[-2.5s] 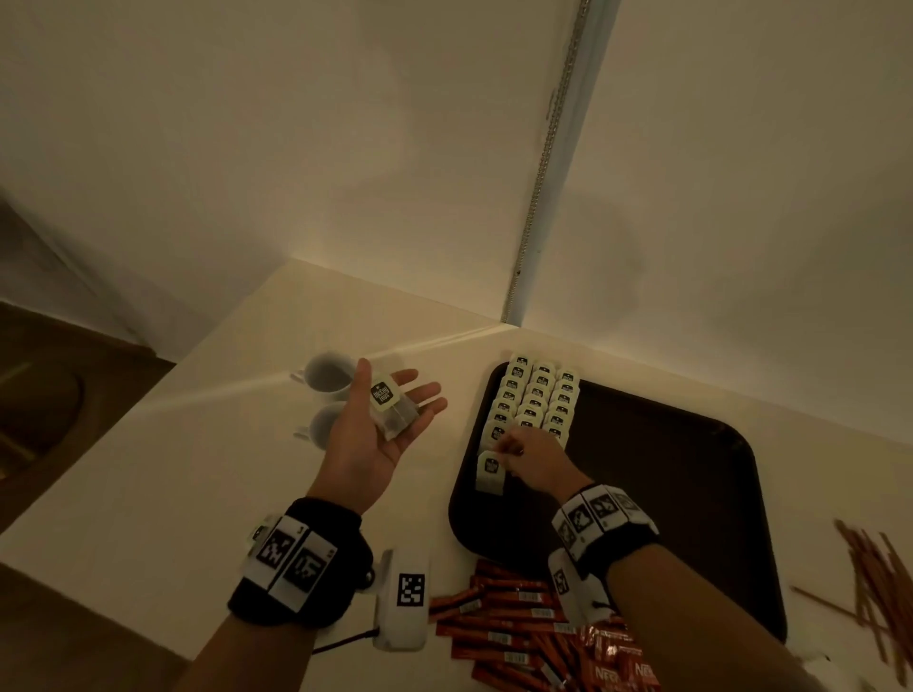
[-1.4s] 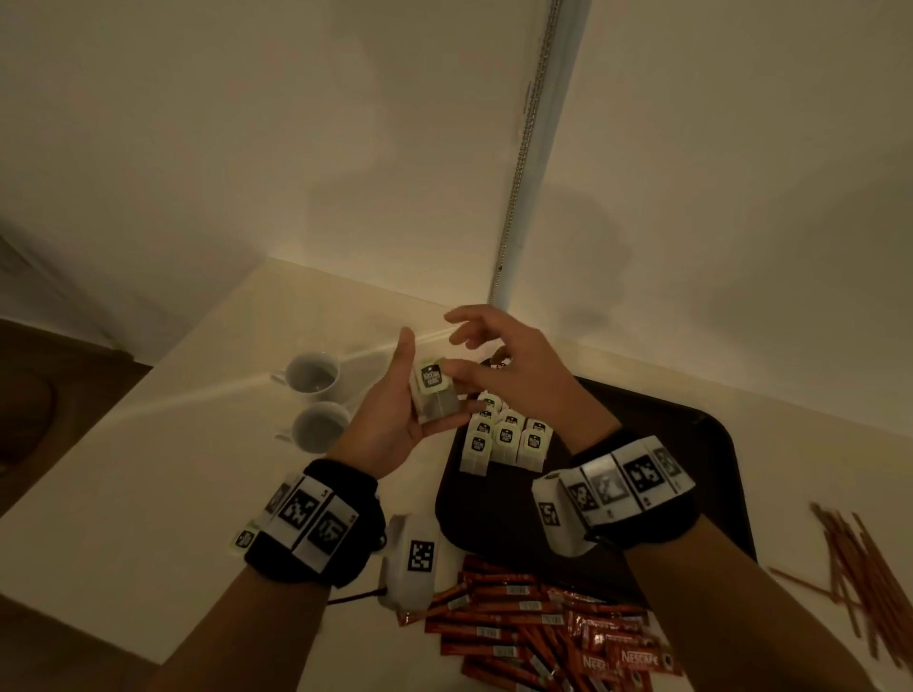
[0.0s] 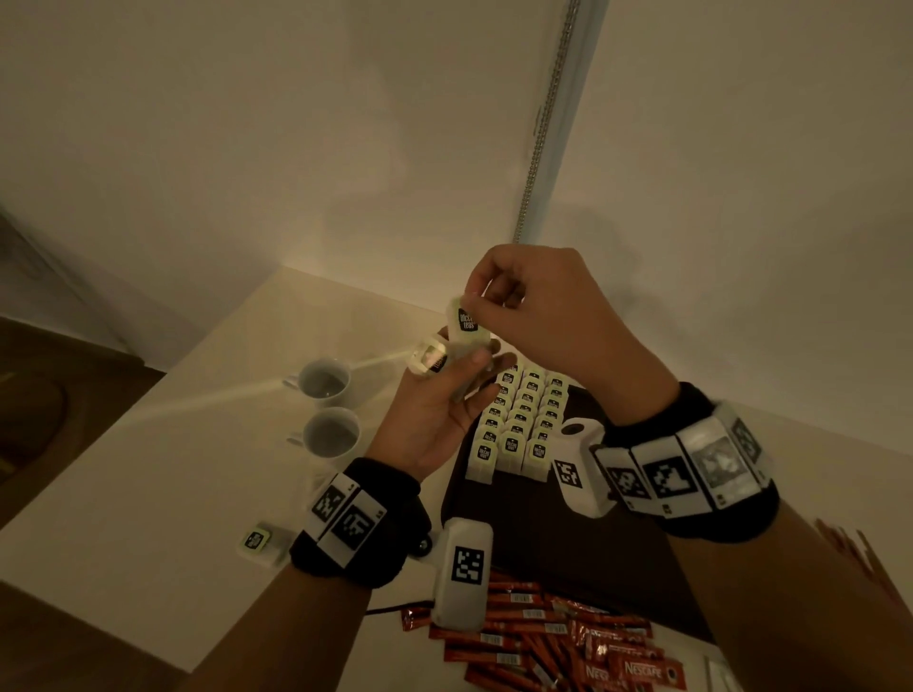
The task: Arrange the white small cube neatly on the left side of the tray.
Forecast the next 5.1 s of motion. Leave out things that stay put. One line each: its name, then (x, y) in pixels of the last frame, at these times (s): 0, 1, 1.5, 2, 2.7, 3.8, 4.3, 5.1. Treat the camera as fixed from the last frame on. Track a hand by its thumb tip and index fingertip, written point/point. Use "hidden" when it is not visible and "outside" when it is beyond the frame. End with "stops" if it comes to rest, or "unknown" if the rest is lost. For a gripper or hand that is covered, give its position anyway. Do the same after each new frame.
white tea bag packet with dark label: (468, 324) (499, 338) (529, 428) (511, 465) stops
white tea bag packet with dark label: (429, 357) (442, 370) (421, 381) (416, 382) (466, 334) (467, 312) (531, 391) (532, 473)
left hand: (477, 346)/(482, 324) (486, 362)/(491, 346) (384, 336)/(443, 354) (374, 341)/(439, 357) (490, 360)/(472, 322) (480, 346)/(483, 325) (413, 426)/(423, 414) (264, 571)/(282, 564)
right hand: (464, 296)/(469, 297) (509, 311)/(500, 308) (534, 412)/(528, 408) (521, 451)/(520, 448) (471, 302)/(468, 305) (479, 273)/(482, 282) (542, 375)/(538, 372) (548, 462)/(549, 459)

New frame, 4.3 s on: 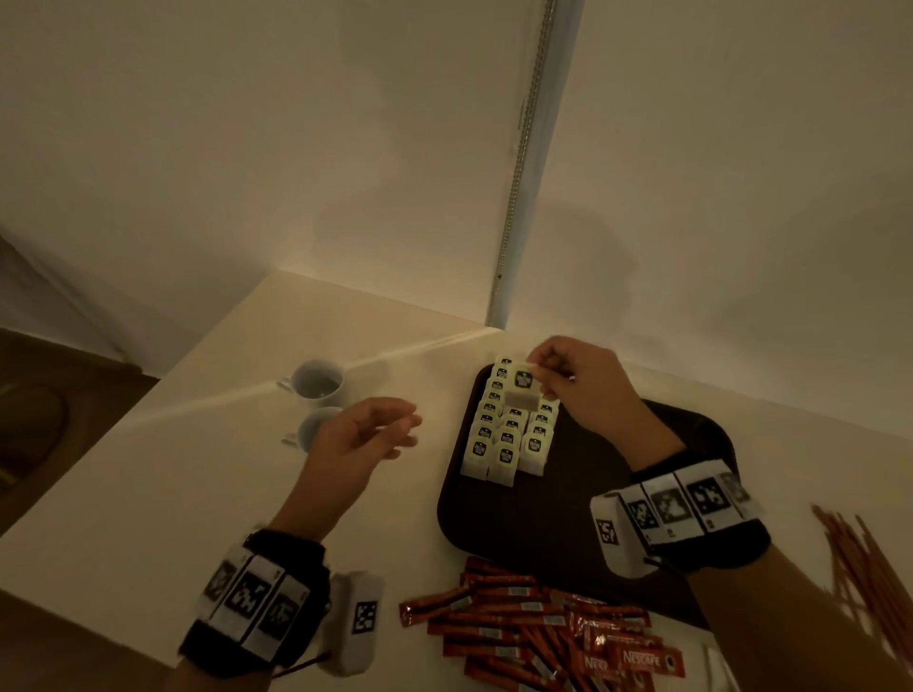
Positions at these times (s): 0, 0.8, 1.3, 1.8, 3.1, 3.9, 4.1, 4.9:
white tea bag packet with dark label: (522, 385) (528, 467) stops
white tea bag packet with dark label: hidden (332, 490) (329, 491) (291, 500) (444, 404) (446, 344) (435, 337) (430, 335)
white tea bag packet with dark label: hidden hidden hidden hidden (367, 381) (416, 377) (402, 370) (390, 360)
left hand: (403, 423)/(413, 411) (260, 572)/(278, 564) (339, 489)/(306, 478) (299, 511)/(284, 508) (390, 382)/(399, 375) (448, 362)/(468, 344) (435, 353)/(447, 340) (436, 351)/(438, 334)
right hand: (533, 368)/(528, 366) (544, 455)/(545, 452) (507, 519)/(500, 512) (514, 530)/(507, 525) (445, 404)/(442, 389) (417, 300)/(444, 318) (428, 315)/(445, 322) (433, 316)/(428, 308)

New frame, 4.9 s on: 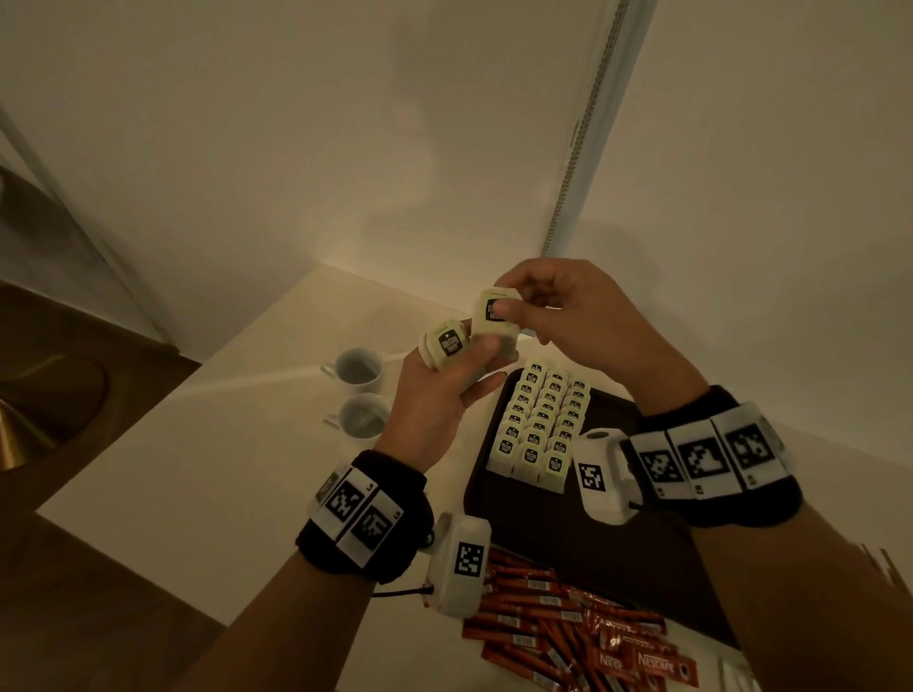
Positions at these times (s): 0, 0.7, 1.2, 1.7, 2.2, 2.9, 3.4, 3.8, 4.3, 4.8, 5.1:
white tea bag packet with dark label: (495, 318) (519, 450) (498, 466) stops
white tea bag packet with dark label: (449, 342) (418, 377) (419, 380) (461, 379) (490, 313) (496, 325) (493, 317) (507, 322) (514, 319) stops
left hand: (493, 337)/(494, 323) (391, 342)/(441, 354) (383, 346)/(441, 358) (421, 337)/(484, 362) (492, 341)/(495, 328) (482, 326)/(491, 320) (477, 326)/(483, 323) (486, 328)/(490, 325) (489, 320)/(496, 323) (521, 340)/(520, 321) (514, 341)/(515, 331)
right hand: (493, 306)/(489, 298) (524, 439)/(517, 431) (510, 456)/(511, 452) (458, 379)/(462, 352) (481, 286)/(495, 296) (497, 320)/(488, 312) (499, 331)/(497, 310) (499, 309)/(512, 312) (504, 304)/(511, 302) (507, 293)/(508, 286) (515, 294)/(515, 294)

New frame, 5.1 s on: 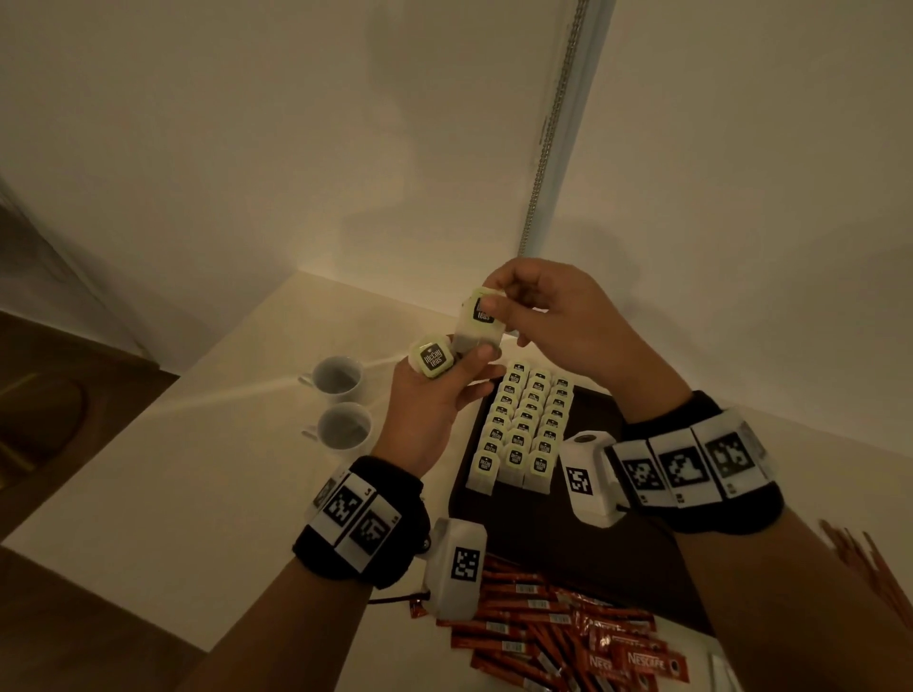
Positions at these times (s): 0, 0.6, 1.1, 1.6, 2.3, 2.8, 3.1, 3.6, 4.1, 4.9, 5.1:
white tea bag packet with dark label: (481, 318) (516, 480) stops
white tea bag packet with dark label: (432, 357) (400, 389) (402, 390) (458, 365) (477, 321) (506, 329) (553, 438) (538, 491) stops
white tea bag packet with dark label: hidden hidden hidden hidden hidden hidden hidden (313, 589) (313, 589) (346, 550) (387, 489)
left hand: (484, 347)/(485, 336) (368, 348)/(432, 353) (360, 349)/(429, 352) (429, 307)/(491, 325) (487, 349)/(496, 331) (475, 349)/(480, 326) (393, 441)/(405, 436) (262, 575)/(282, 569) (288, 553)/(287, 533) (346, 540)/(342, 547) (398, 474)/(403, 469)
right hand: (482, 299)/(482, 299) (524, 466)/(517, 460) (520, 466)/(520, 462) (459, 343)/(459, 340) (468, 291)/(480, 296) (511, 303)/(516, 305) (562, 425)/(557, 420) (550, 481)/(550, 476) (526, 485)/(523, 479) (526, 611)/(517, 611) (500, 553)/(489, 554)

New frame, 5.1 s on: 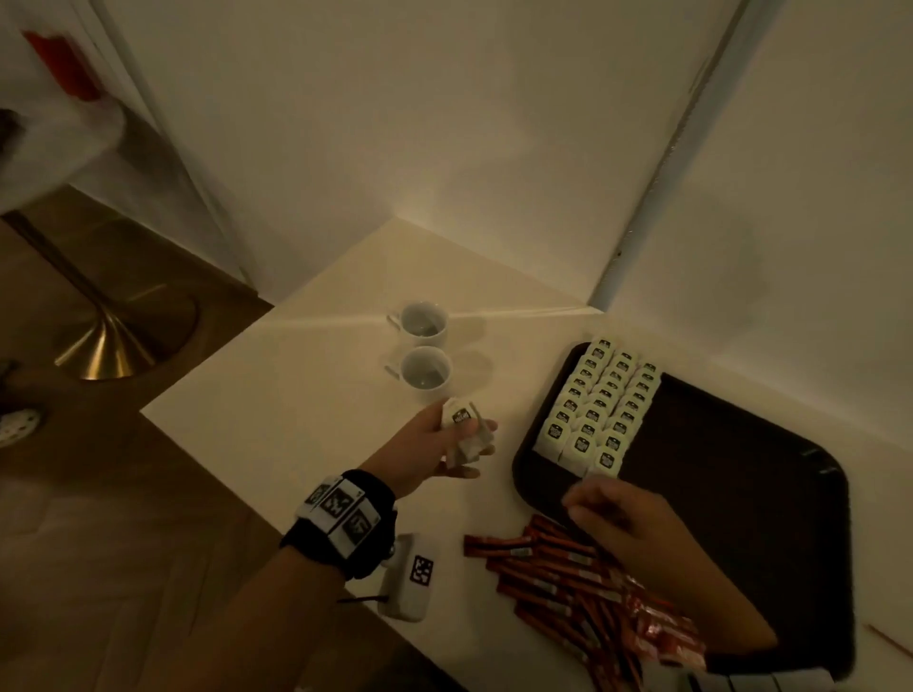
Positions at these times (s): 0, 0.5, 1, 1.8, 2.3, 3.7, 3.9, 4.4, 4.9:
white tea bag packet with dark label: (468, 429) (594, 370) (647, 299) (644, 302) (641, 297) (549, 465) (548, 453) (560, 444) (560, 444)
white tea bag packet with dark label: hidden (564, 354) (566, 307) (567, 315) (577, 307) (489, 344) (483, 345) (507, 349) (548, 345)
left hand: (479, 419)/(482, 416) (606, 372)/(603, 354) (600, 297)/(607, 293) (602, 305)/(611, 303) (605, 300)/(610, 301) (475, 304)/(513, 326) (453, 300)/(507, 331) (478, 302)/(541, 348) (526, 288)/(580, 319)
right hand: (572, 514)/(561, 511) (592, 344)/(592, 335) (630, 262)/(637, 267) (624, 237)/(660, 283) (663, 298)/(668, 232) (565, 454)/(559, 448) (566, 442)/(561, 438) (559, 352)/(561, 342) (541, 334)/(546, 299)

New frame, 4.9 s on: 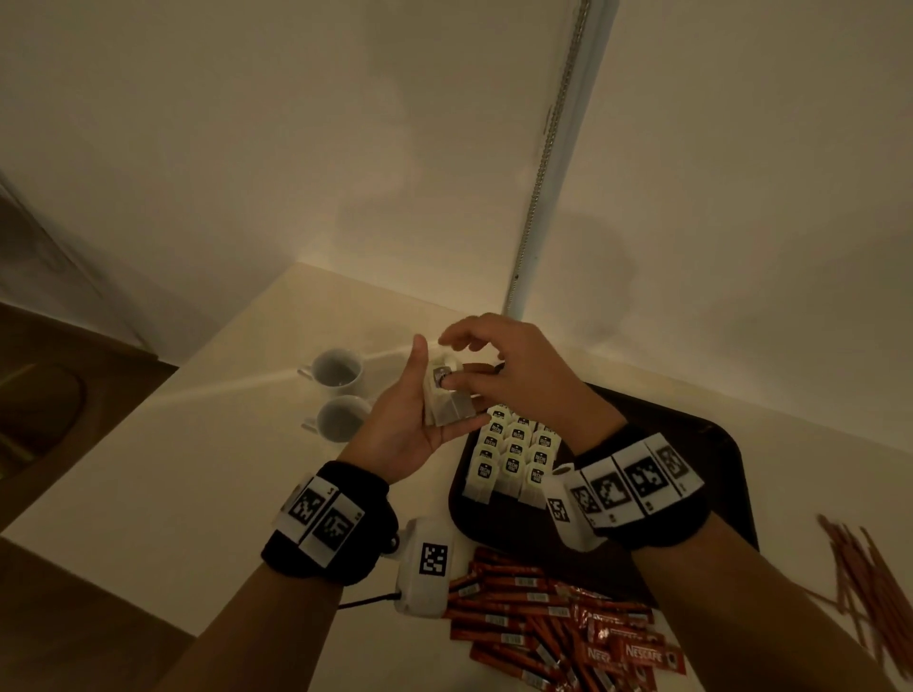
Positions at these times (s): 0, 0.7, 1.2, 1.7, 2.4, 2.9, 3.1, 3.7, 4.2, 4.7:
white tea bag packet with dark label: (447, 390) (459, 327) (484, 331) (496, 332) (526, 459) (511, 494) stops
white tea bag packet with dark label: hidden (440, 368) (441, 365) (445, 363) (404, 400) (385, 415) (386, 415) (455, 368) (480, 320) (491, 323)
left hand: (420, 335)/(478, 355) (477, 357)/(491, 342) (469, 349)/(488, 345) (492, 358)/(492, 336) (371, 357)/(438, 367) (353, 374)/(420, 386) (349, 372)/(421, 386) (455, 323)/(481, 332) (506, 338)/(520, 330) (514, 348)/(520, 334)
right hand: (442, 378)/(442, 342) (462, 296)/(475, 313) (483, 294)/(503, 324) (501, 306)/(496, 305) (538, 441)/(529, 436) (523, 476)/(521, 475) (520, 473)/(518, 472) (447, 335)/(445, 333) (461, 275)/(491, 296) (475, 272)/(500, 300)

